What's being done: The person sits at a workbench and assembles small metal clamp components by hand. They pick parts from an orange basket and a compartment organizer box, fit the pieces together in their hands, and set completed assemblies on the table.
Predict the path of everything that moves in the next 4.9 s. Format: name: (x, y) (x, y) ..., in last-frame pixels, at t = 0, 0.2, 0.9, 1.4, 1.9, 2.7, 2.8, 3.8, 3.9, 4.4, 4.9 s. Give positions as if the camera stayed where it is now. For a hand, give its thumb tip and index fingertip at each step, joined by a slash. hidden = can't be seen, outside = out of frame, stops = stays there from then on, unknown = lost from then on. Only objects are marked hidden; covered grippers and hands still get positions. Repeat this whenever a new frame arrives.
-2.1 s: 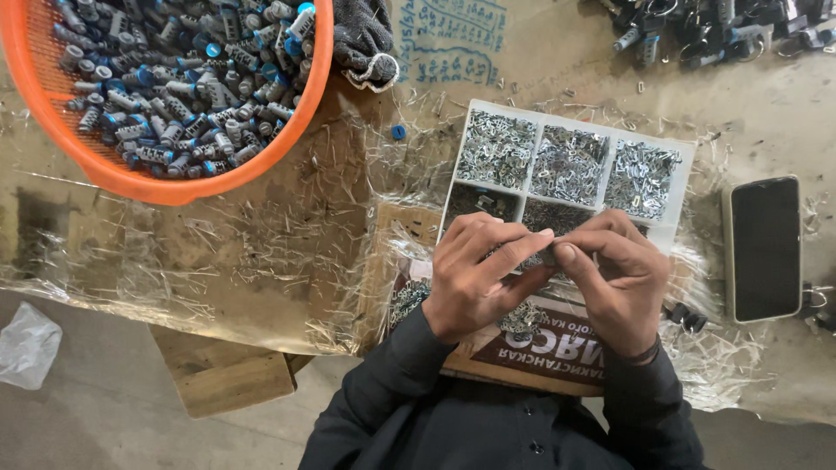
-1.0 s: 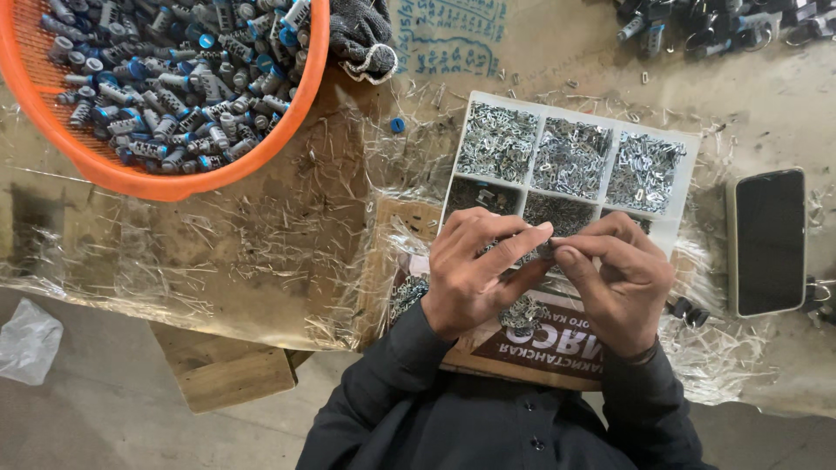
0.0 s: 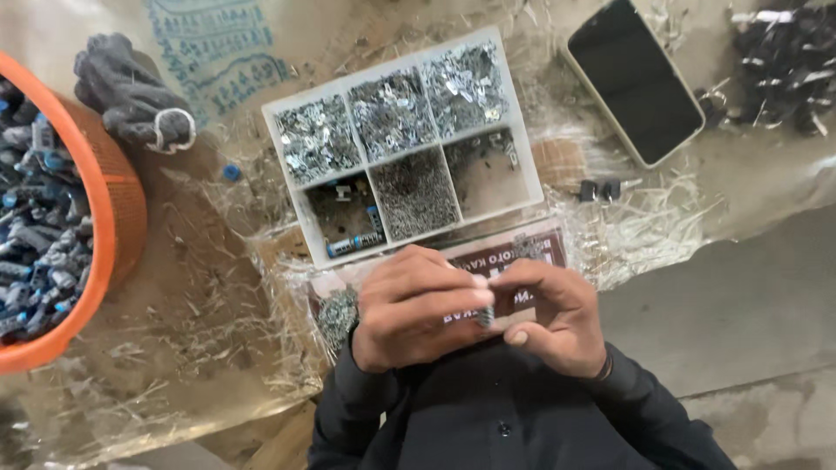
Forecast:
grey lock cylinder with blue cap: (485, 309) (515, 359) (321, 395) (464, 369) (482, 351) (472, 354) (446, 356) (475, 342) (482, 339) (489, 338) (498, 346)
left hand: (490, 323)/(484, 296) (505, 362)/(500, 345) (348, 398)/(297, 392) (473, 383)/(449, 350) (491, 365)/(470, 334) (476, 364)/(457, 340) (451, 367)/(427, 346) (483, 362)/(466, 327) (489, 357)/(471, 321) (494, 354)/(476, 319) (501, 358)/(489, 329)
right hand: (505, 330)/(497, 287) (528, 336)/(511, 307) (413, 360)/(390, 320) (494, 367)/(491, 360) (528, 339)/(535, 329) (499, 335)/(495, 314) (479, 340)/(473, 320) (514, 307)/(517, 300) (517, 320)/(520, 311) (500, 319)/(508, 317) (509, 335)/(504, 317)

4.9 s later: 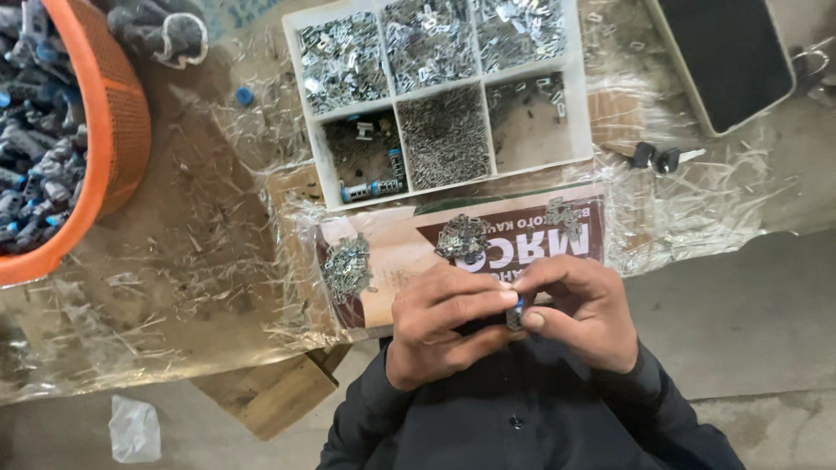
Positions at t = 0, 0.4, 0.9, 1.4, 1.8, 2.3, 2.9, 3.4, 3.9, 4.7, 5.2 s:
grey lock cylinder with blue cap: (515, 315) (519, 318) (507, 305) (306, 325) (457, 316) (497, 300) (490, 296) (503, 299) (517, 322) (512, 305) (513, 307)
left hand: (516, 328)/(508, 294) (517, 334)/(512, 303) (506, 325)/(491, 289) (339, 331)/(279, 321) (466, 331)/(437, 297) (503, 320)/(487, 282) (503, 310)/(489, 281) (501, 309)/(498, 285) (517, 338)/(509, 305) (516, 320)/(503, 286) (516, 325)/(504, 289)
right hand: (525, 307)/(522, 287) (538, 328)/(529, 296) (529, 306)/(523, 272) (408, 325)/(386, 290) (501, 321)/(497, 311) (532, 280)/(537, 266) (509, 304)/(512, 289) (517, 304)/(519, 291) (535, 312)/(544, 290) (517, 312)/(534, 257) (543, 327)/(543, 322)

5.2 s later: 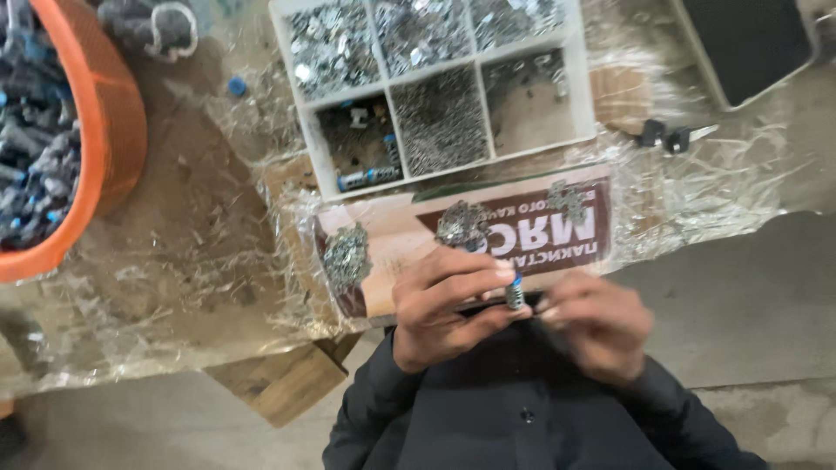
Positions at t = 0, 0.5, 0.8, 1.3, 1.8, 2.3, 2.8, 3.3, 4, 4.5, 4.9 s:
grey lock cylinder with blue cap: (515, 292) (523, 293) (524, 288) (513, 279) (520, 281) (530, 288) (528, 285) (521, 281) (535, 284) (504, 281) (529, 296)
left hand: (519, 311)/(504, 275) (525, 313)/(512, 274) (524, 306)/(517, 269) (520, 301)/(502, 263) (527, 304)/(510, 265) (531, 307)/(517, 267) (530, 304)/(525, 268) (529, 306)/(514, 265) (539, 305)/(527, 266) (514, 301)/(491, 266) (537, 316)/(520, 277)
right hand: (548, 313)/(548, 308) (541, 296)/(546, 290) (545, 302)/(545, 280) (533, 286)/(566, 233) (544, 310)/(547, 295) (555, 292)/(566, 290) (548, 291)/(549, 285) (548, 285)/(577, 238) (566, 289)/(574, 283) (564, 307)/(550, 294) (561, 317)/(580, 312)

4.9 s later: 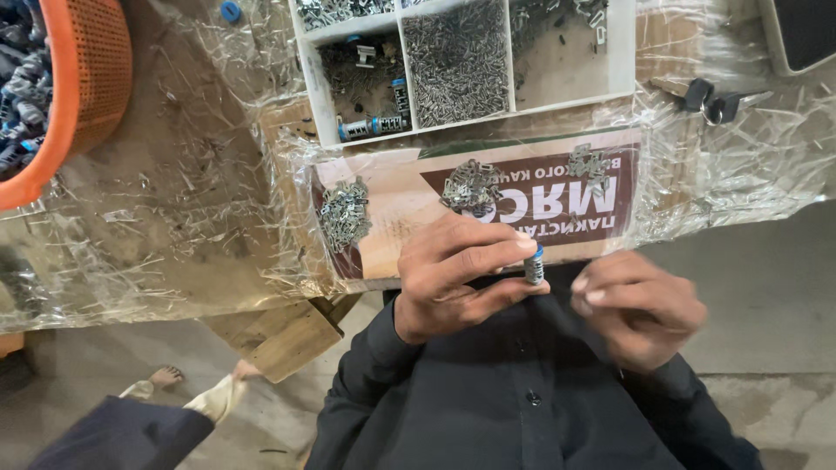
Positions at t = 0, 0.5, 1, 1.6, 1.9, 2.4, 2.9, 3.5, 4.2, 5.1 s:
grey lock cylinder with blue cap: (534, 266) (539, 272) (545, 264) (532, 228) (542, 223) (539, 230) (517, 228) hidden hidden hidden
black-headed keys on a ring: (711, 101) (711, 101) (711, 101) (711, 101) (698, 199) (611, 225) (554, 223) hidden hidden hidden
left hand: (540, 288)/(527, 245) (538, 291)/(530, 249) (538, 282)/(537, 241) (519, 240)/(531, 219) (530, 235)/(537, 211) (533, 236)/(538, 215) (520, 246)/(507, 209) (439, 219)/(416, 195) (442, 191)/(423, 169) (479, 192)/(466, 172)
right hand: (565, 291)/(586, 288) (554, 282)/(565, 270) (570, 267)/(586, 224) (689, 126)/(730, 90) (680, 193)/(684, 172) (606, 229)/(623, 203) (565, 243)/(573, 200) (683, 67)/outside outside outside

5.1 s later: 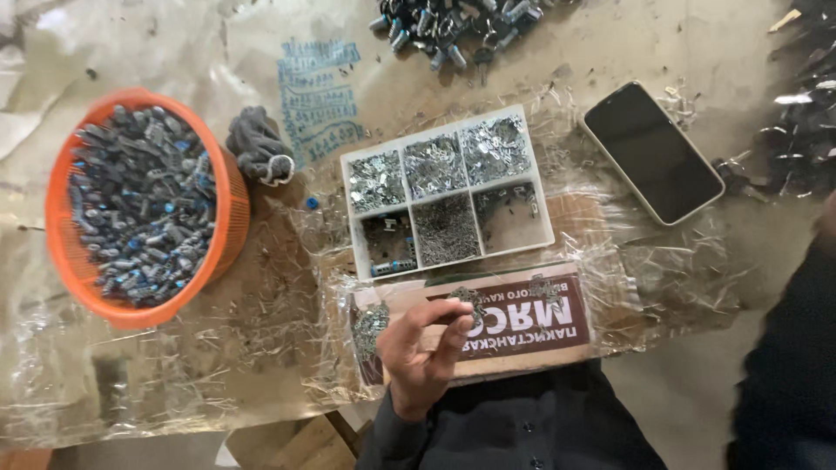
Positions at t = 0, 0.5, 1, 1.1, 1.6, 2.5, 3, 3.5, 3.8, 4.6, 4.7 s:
grey lock cylinder with blue cap: (410, 248) hidden hidden hidden (392, 237) (417, 209) (430, 213) (438, 223) stops
black-headed keys on a ring: hidden (621, 240) (614, 223) stops
left hand: (465, 319)/(455, 305) (399, 283)/(395, 271) (416, 259)/(415, 231) (416, 258)/(415, 231) (399, 248)/(391, 230) (424, 225)/(404, 195) (435, 230)/(410, 200) (440, 234)/(415, 210) stops
right hand: (786, 133)/(782, 137) (586, 233)/(603, 227) (625, 268)/(615, 264) (587, 286)/(585, 282) (491, 286)/(488, 252) (459, 205)/(460, 188) (453, 207)/(456, 202) (458, 219)/(460, 216) (459, 213)/(458, 197) (452, 221)/(448, 206) (449, 212)/(445, 200)

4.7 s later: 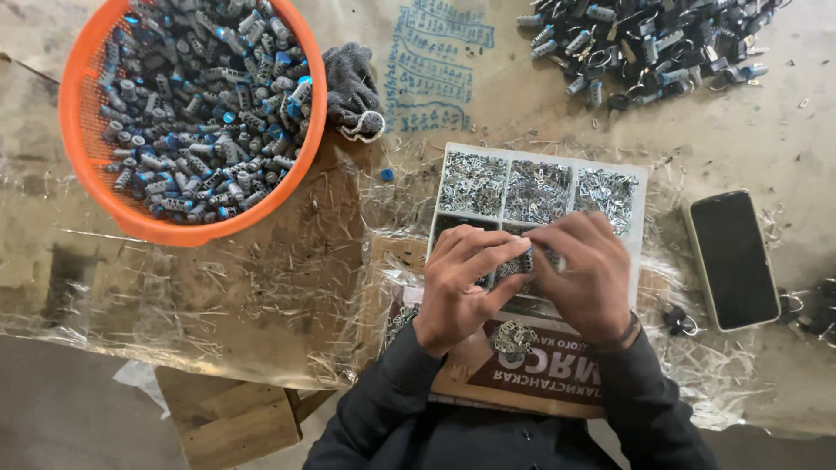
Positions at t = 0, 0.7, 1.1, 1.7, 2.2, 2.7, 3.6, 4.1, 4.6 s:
right hand: (531, 251)/(533, 238) (538, 267)/(538, 256) (540, 252)/(547, 238) (539, 264)/(534, 252) (543, 263)/(547, 256) (547, 246)/(555, 243) (536, 261)/(538, 253) (541, 261)/(540, 259) (547, 265)/(544, 265)

